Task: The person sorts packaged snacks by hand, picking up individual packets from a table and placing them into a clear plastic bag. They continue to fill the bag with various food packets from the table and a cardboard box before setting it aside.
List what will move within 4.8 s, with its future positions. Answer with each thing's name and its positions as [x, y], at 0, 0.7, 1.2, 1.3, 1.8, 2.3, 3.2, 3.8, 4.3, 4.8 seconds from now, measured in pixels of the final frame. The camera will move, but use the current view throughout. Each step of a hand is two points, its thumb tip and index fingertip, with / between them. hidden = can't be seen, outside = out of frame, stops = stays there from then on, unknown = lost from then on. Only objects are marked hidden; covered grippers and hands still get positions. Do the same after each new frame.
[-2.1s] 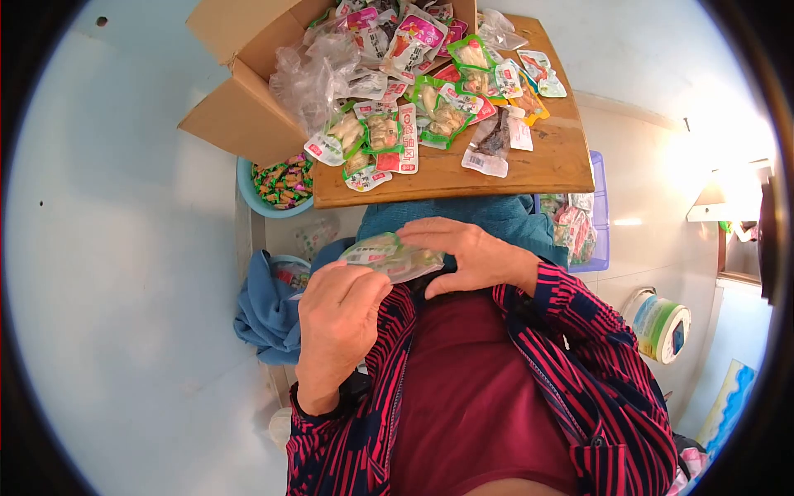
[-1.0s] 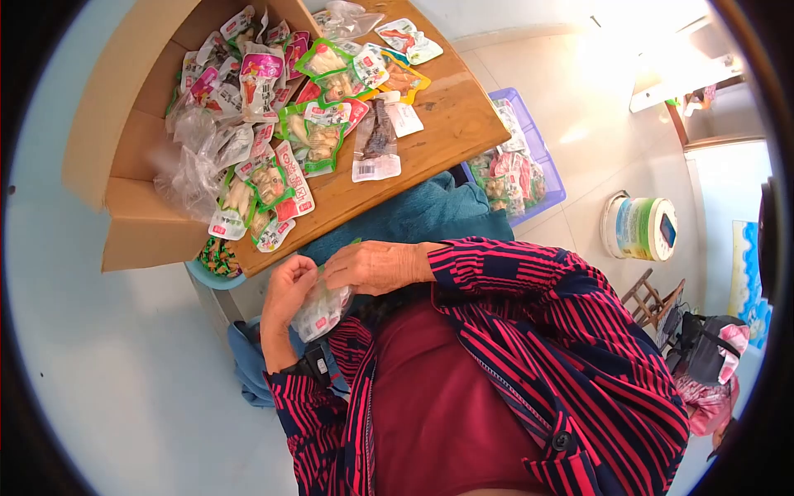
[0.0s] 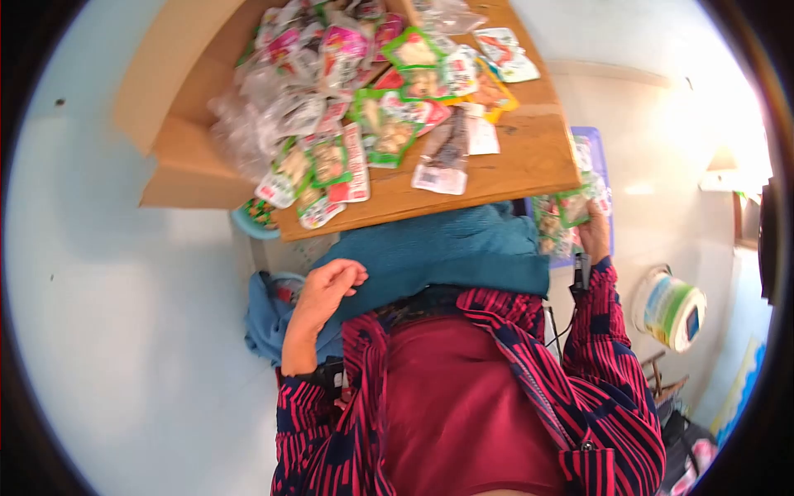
clear zip bag filled with green snack packets: [581, 201] [559, 222] stops
clear zip bag with red seal line: [246, 133] [246, 133] [226, 135] [228, 141] [356, 239] [383, 264] [368, 283] [387, 265] [373, 266] [383, 278]
left hand: [352, 266]/[360, 271] [261, 174]/[240, 158] [202, 169]/[196, 165] [202, 192]/[197, 189] [302, 289]/[304, 270] [327, 299]/[332, 273] [295, 285]/[304, 284] [324, 289]/[327, 273] [319, 285]/[320, 280] [311, 286]/[318, 281]
right hand: [590, 200]/[582, 196] [603, 194]/[600, 189] [593, 164]/[586, 158] [573, 156]/[566, 149] [453, 180]/[395, 213] [409, 239]/[400, 242] [428, 234]/[417, 241] [454, 197]/[439, 211] [428, 267]/[424, 238] [434, 235]/[425, 240]

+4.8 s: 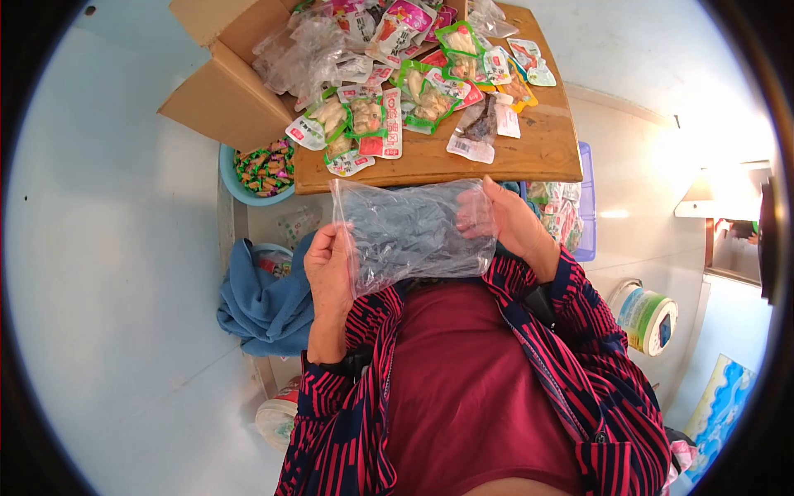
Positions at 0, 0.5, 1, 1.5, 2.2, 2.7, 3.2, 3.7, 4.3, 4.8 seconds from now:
clear zip bag with red seal line: [413, 232] [413, 243] [407, 231] [375, 238] [376, 243] [368, 253] [347, 233] [240, 225] [337, 216] [345, 214]
green snack packet with pale pieces: [365, 114] [365, 114] [365, 114] [365, 114] [365, 114] [365, 114] [365, 114] [359, 112] [359, 96] [450, 231]
left hand: [340, 228]/[348, 225] [343, 236]/[351, 235] [339, 237]/[350, 238] [341, 248]/[331, 226] [381, 269]/[348, 213] [351, 256]/[338, 253] [332, 253]/[326, 247] [213, 259]/[206, 251] [363, 218]/[360, 215] [380, 213]/[377, 214]
right hand: [478, 187]/[462, 196] [468, 183]/[462, 185] [470, 165]/[470, 165] [389, 250]/[394, 163] [389, 206]/[391, 193] [375, 225]/[397, 215] [352, 217]/[340, 192] [366, 141]/[358, 109] [388, 108]/[380, 99] [452, 200]/[452, 202]

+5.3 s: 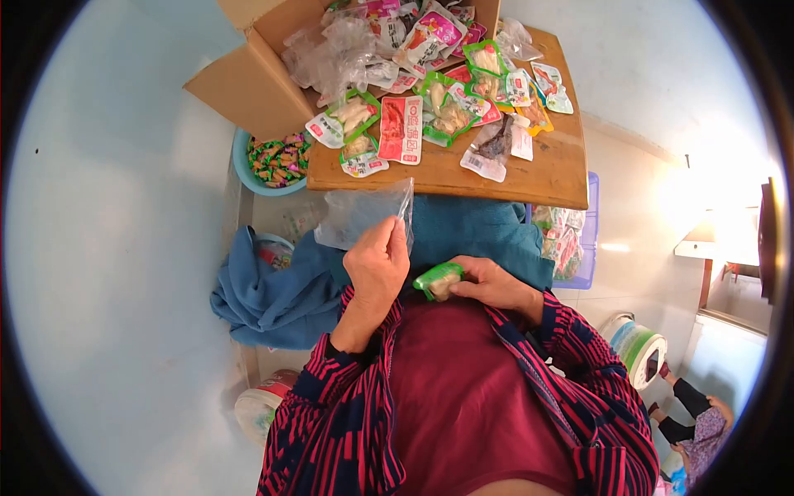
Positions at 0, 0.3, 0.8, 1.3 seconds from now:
clear zip bag with red seal line: [366, 215] [365, 216] [385, 219] [393, 225]
green snack packet with pale pieces: [440, 281] [454, 253] [451, 259] [420, 243]
left hand: [401, 223]/[395, 222] [403, 226]/[399, 220] [429, 238]/[426, 223] [453, 281]/[473, 257]
right hand: [450, 290]/[440, 274] [464, 261]/[453, 237] [454, 258]/[436, 223] [447, 257]/[434, 234]

